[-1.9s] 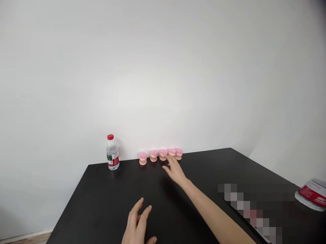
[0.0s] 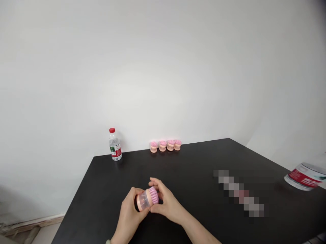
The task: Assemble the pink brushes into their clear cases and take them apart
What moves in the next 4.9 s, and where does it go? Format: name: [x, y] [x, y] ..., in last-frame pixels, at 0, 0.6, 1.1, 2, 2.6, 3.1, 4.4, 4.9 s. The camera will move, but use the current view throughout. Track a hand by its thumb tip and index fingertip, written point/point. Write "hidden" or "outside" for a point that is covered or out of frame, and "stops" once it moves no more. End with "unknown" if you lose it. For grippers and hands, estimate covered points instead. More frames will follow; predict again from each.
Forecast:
pink brush head: [153, 195] [154, 195] [155, 198] [181, 159] [176, 156] stops
clear plastic case: [144, 200] [146, 200] [144, 201] [143, 193] [142, 194] [140, 192] [139, 196] [137, 192]
peach round cap: [139, 203] [141, 203] [140, 202] [143, 203] [145, 201] [147, 192] [146, 196] [164, 170]
left hand: [149, 204]/[145, 198] [148, 203]/[145, 198] [152, 206]/[148, 201] [143, 197]/[144, 191] [145, 197]/[144, 188] [144, 196]/[143, 189] [141, 190]/[144, 197] [139, 189]/[136, 186]
right hand: [149, 211]/[148, 183] [151, 207]/[149, 185] [151, 215]/[150, 192] [178, 162]/[180, 155] [177, 161]/[179, 153] [142, 206]/[142, 188] [145, 207]/[143, 191] [166, 175]/[162, 163]

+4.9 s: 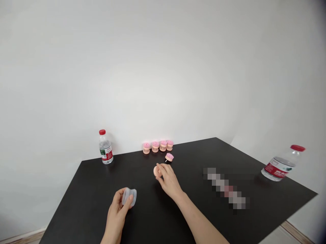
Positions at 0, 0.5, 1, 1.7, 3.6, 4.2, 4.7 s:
clear plastic case: [129, 197] [131, 198] [133, 199] [151, 163] [154, 161] stops
peach round cap: [157, 171] [159, 161] stops
pink brush head: [146, 146] [146, 146] [146, 146] [146, 146] [158, 167] [126, 205] [124, 210]
clear plastic case: [146, 150] [146, 150] [146, 150] [146, 150] [156, 175] [137, 205] [134, 210]
peach round cap: [146, 152] [146, 152] [146, 152] [146, 152] [156, 179] [142, 204] [139, 208]
left hand: [132, 194]/[129, 191] [134, 196]/[130, 192] [136, 200]/[133, 190] [155, 160]/[152, 156] unknown
right hand: [159, 177]/[155, 164] [159, 163]/[160, 161] [162, 166]/[162, 157] [175, 171]/[173, 164] [157, 172]/[157, 156] [135, 220]/[134, 194] [131, 226]/[132, 206]

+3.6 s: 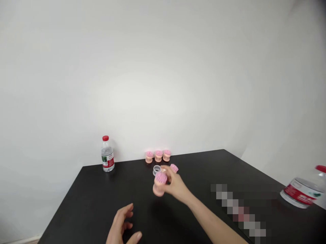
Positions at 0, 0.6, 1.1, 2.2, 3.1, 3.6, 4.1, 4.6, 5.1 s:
pink brush head: [160, 179] [124, 222] [121, 227] [116, 223] [115, 222] [114, 221] [132, 227] [137, 221] [136, 228]
clear plastic case: [159, 188] [136, 222] [133, 228] [128, 223] [127, 221] [127, 219] [122, 234] [125, 231] [124, 235]
peach round cap: [158, 192] [141, 224] [138, 228] [137, 227] [137, 177] [132, 180] stops
right hand: [160, 185]/[161, 167] [133, 242]/[133, 209] outside/[131, 223] [134, 242]/[135, 220] [137, 182]/[138, 175] [132, 204]/[129, 201] outside/[128, 212] [131, 234]/[132, 214] outside/[130, 225]

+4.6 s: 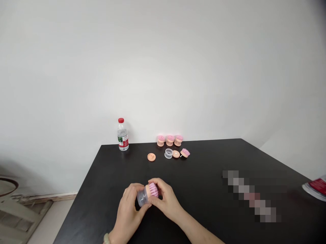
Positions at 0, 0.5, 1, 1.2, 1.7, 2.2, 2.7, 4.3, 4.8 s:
pink brush head: [152, 190] [152, 196] [152, 194] [152, 193] [153, 194] [164, 170] [155, 158] stops
clear plastic case: [143, 197] [142, 199] [142, 197] [143, 198] [143, 198] [139, 188] [134, 169] [137, 159] [137, 159]
left hand: [148, 200]/[145, 192] [152, 204]/[143, 195] [151, 202]/[144, 195] [150, 202]/[144, 194] [153, 203]/[145, 194] [143, 192]/[141, 180] [137, 174]/[135, 166] [142, 189]/[138, 176] unknown
right hand: [148, 199]/[148, 185] [146, 208]/[147, 192] [148, 209]/[147, 185] [148, 206]/[147, 186] [149, 207]/[147, 188] [159, 175]/[161, 166] [150, 158]/[152, 155] [177, 146]/[179, 140] [176, 137]/[178, 134]

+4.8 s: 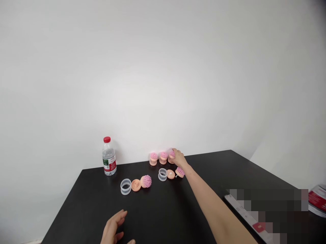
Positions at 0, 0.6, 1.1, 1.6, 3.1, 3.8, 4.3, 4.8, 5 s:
pink brush head: [172, 155] [165, 187] [145, 242] outside [192, 197] [186, 193] [187, 198] stops
clear plastic case: [171, 159] [158, 194] outside outside outside outside outside outside outside
peach round cap: [171, 162] [155, 198] outside outside outside outside outside outside outside
right hand: [170, 154]/[172, 150] [161, 190]/[161, 176] outside/[139, 235] outside/[140, 238] [188, 203]/[187, 192] [186, 203]/[182, 184] [162, 229]/[160, 210] outside/[144, 234] outside/[142, 243]

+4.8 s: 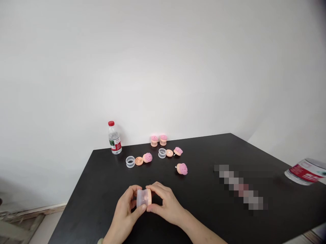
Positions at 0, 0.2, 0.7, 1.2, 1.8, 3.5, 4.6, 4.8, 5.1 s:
pink brush with clear case: [163, 140] [163, 140] [163, 140] [163, 140] [163, 140] [161, 137] [140, 199] stops
clear plastic case: [142, 198] [140, 197] [141, 199] [142, 195] [157, 175] [162, 171] stops
peach round cap: [149, 197] [147, 200] [148, 201] [171, 169] stops
left hand: [147, 202]/[144, 193] [144, 196]/[145, 201] [143, 193]/[146, 202] [145, 198]/[142, 184] [155, 180]/[159, 170] [141, 205]/[142, 185] [141, 203]/[138, 198] [139, 201]/[138, 198] [138, 201]/[138, 198]
right hand: [144, 210]/[144, 189] [147, 207]/[143, 192] [147, 205]/[143, 196] [175, 174]/[167, 163] [171, 174]/[170, 163] [159, 139]/[162, 133] [144, 216]/[138, 189] [142, 212]/[140, 189] [141, 214]/[140, 186]

